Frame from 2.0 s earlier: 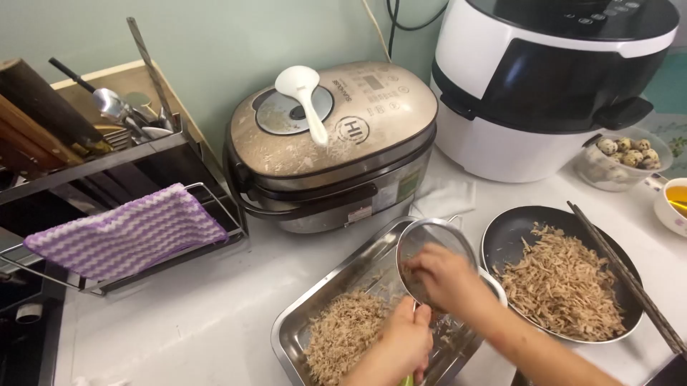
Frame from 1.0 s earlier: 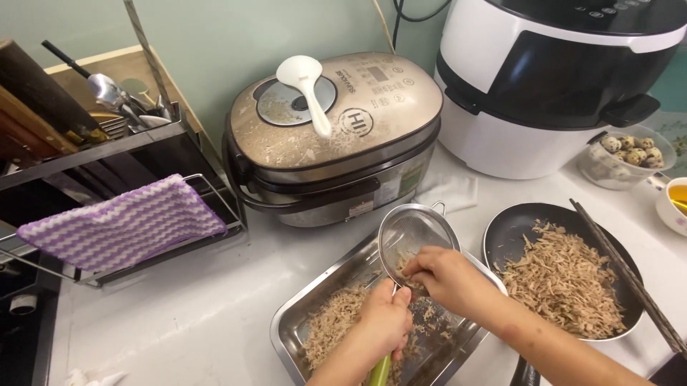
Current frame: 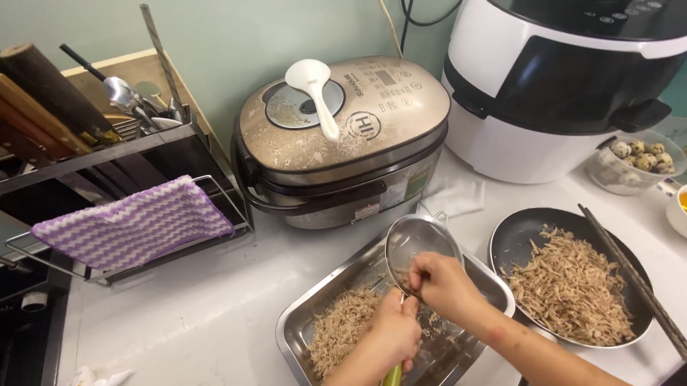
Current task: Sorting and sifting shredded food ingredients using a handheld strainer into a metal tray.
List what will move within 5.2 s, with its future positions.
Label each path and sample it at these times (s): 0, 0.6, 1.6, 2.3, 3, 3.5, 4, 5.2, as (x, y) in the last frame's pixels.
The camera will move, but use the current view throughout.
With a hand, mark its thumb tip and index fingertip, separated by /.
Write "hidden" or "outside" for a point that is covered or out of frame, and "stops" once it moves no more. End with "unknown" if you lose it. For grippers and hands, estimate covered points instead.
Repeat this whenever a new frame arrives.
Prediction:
mesh strainer with green handle: (423, 257) (412, 251) (402, 251) (408, 250) (405, 253) (409, 256) (414, 252) (415, 254)
handful of shredded meat: (408, 279) (402, 273) (402, 255) (405, 254) (393, 263) (393, 272) (393, 260) (400, 262)
left hand: (415, 301)/(416, 312) (402, 292)/(407, 304) (392, 292)/(395, 303) (398, 294)/(402, 306) (393, 292)/(397, 304) (401, 299)/(404, 309) stops
right hand: (421, 285)/(421, 284) (412, 278)/(406, 264) (409, 281)/(398, 272) (422, 264)/(405, 260) (405, 277)/(400, 276) (408, 280)/(406, 281) (409, 283)/(406, 281) (407, 262)/(397, 250)

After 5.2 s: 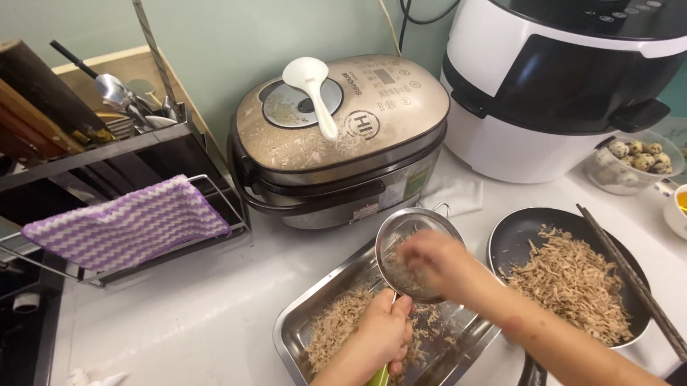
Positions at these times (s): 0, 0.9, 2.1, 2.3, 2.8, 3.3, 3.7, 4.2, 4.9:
handful of shredded meat: (405, 264) (409, 265) (395, 277) (406, 265) (416, 262) (409, 258) (409, 268) (416, 266) (402, 272)
left hand: (408, 301)/(411, 311) (407, 295)/(411, 307) (404, 302)/(409, 314) (418, 301)/(419, 313) (414, 301)/(416, 315) (410, 298)/(409, 310) (416, 301)/(417, 312) (421, 308)/(422, 314) (414, 300)/(417, 309)
right hand: (412, 263)/(402, 251) (422, 274)/(419, 269) (410, 285)/(401, 281) (417, 256)/(410, 254) (416, 258)/(410, 257) (414, 256)/(407, 244) (408, 263)/(404, 257) (412, 255)/(407, 253) (410, 286)/(397, 274)

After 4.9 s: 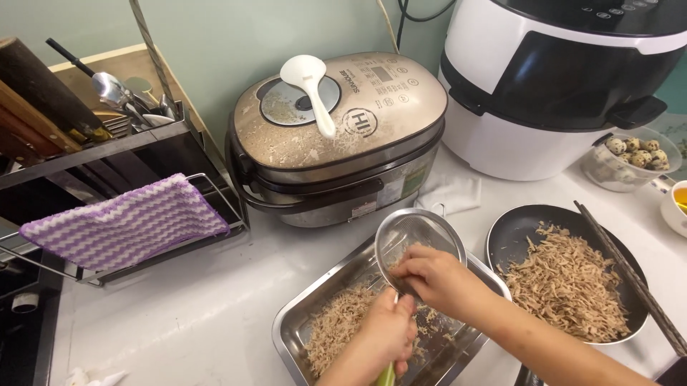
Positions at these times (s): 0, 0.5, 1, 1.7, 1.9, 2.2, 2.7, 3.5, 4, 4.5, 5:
handful of shredded meat: (398, 269) hidden hidden (406, 268) (391, 268) (407, 263) (421, 280) (396, 260) (396, 265) (417, 266) (410, 259)
left hand: (411, 297)/(413, 306) (410, 301)/(412, 307) (406, 302)/(407, 308) (405, 303)/(405, 313) (402, 294)/(408, 302) (409, 302)/(411, 314) (414, 308)/(417, 320) (407, 292)/(417, 309) (401, 291)/(406, 308) (405, 296)/(411, 314) (415, 299)/(420, 314)
right hand: (406, 283)/(394, 271) (405, 275)/(399, 269) (409, 273)/(403, 269) (425, 262)/(415, 257) (403, 276)/(398, 274) (424, 242)/(411, 237) (415, 259)/(406, 258) (424, 272)/(420, 274) (415, 276)/(416, 275) (417, 248)/(410, 245) (406, 256)/(401, 252)

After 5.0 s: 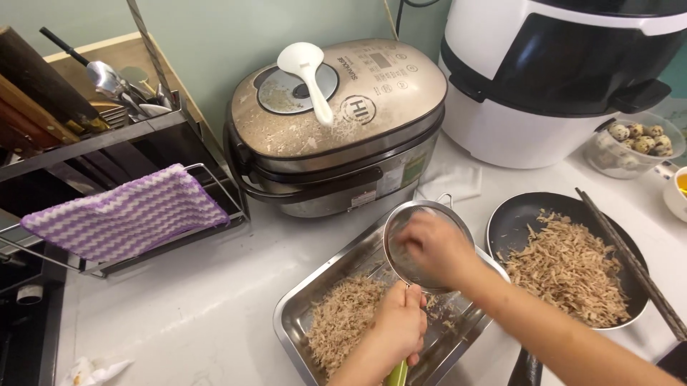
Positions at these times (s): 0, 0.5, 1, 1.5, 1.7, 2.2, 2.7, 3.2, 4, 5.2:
mesh strainer with green handle: (427, 247) (427, 248) (420, 243) (423, 246) (416, 243) (406, 240) (415, 243) (421, 245) (425, 251) (418, 244)
handful of shredded meat: (411, 249) (411, 250) (410, 250) (410, 251) (399, 263) (398, 260) (395, 242) (409, 270) (417, 256) (409, 246)
left hand: (416, 288)/(420, 304) (415, 289)/(419, 306) (408, 282)/(413, 299) (414, 285)/(419, 303) (408, 284)/(410, 300) (396, 281)/(404, 297) (404, 287)/(409, 304) (405, 287)/(409, 302) (416, 291)/(419, 308) (407, 287)/(411, 304)
right hand: (406, 246)/(402, 242) (416, 245)/(411, 246) (416, 239)/(407, 224) (423, 239)/(417, 237) (415, 263)/(406, 265) (410, 270)/(400, 263) (408, 268)/(402, 268) (408, 271)/(403, 265) (418, 243)/(418, 241) (430, 239)/(414, 232)

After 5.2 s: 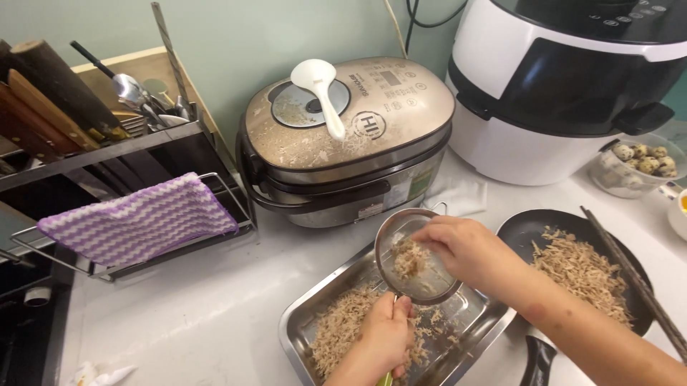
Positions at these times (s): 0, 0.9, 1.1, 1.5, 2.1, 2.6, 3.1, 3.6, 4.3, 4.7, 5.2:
mesh strainer with green handle: (419, 256) (424, 262) (415, 259) (419, 258) (421, 256) (424, 268) (430, 264) (420, 261) stops
handful of shredded meat: (410, 257) (402, 277) (414, 267) (398, 268) (410, 258) (417, 273) (420, 276) (402, 265) (412, 267) (405, 271) (402, 276)
right hand: (431, 251)/(415, 244) (407, 269)/(401, 262) (417, 253)/(405, 245) (407, 279)/(402, 276) (420, 253)/(409, 242) (418, 267)/(416, 261) (413, 258)/(411, 256) (410, 256)/(405, 253) (425, 259)/(400, 256) (419, 275)/(405, 261) (420, 280)/(419, 279)

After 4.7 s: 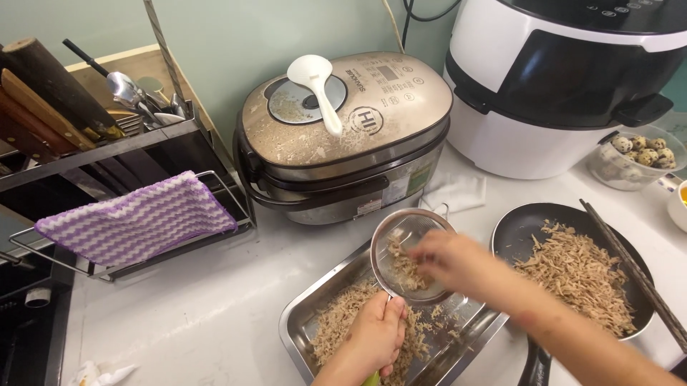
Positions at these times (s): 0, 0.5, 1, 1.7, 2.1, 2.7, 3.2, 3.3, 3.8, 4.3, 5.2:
mesh strainer with green handle: (414, 256) (418, 254) (418, 258) (409, 246) (390, 264) (397, 249) (407, 234) (412, 239) (448, 269) (446, 277) (422, 253)
handful of shredded meat: (407, 265) (405, 270) (406, 260) (395, 273) (374, 350) hidden hidden hidden hidden hidden hidden
handful of shredded meat: hidden hidden hidden hidden hidden hidden hidden hidden (518, 260) (540, 238) (414, 260)
left hand: (401, 301)/(404, 318) (410, 301)/(413, 316) (405, 297)/(409, 315) (386, 285)/(382, 302) (347, 304)/(341, 301) (359, 289)/(348, 284) (386, 275)/(375, 271) (397, 283)/(397, 277) (433, 307)/(437, 320) (430, 313)/(434, 324) (410, 290)/(413, 297)
right hand: (422, 269)/(407, 255) (423, 274)/(422, 274) (423, 278)/(424, 277) (407, 273)/(390, 265) (407, 287)/(378, 276) (381, 347)/(367, 329) (431, 286)/(422, 280) (472, 248)/(465, 242) (524, 274)/(515, 267) (549, 238)/(542, 233) (430, 274)/(424, 274)

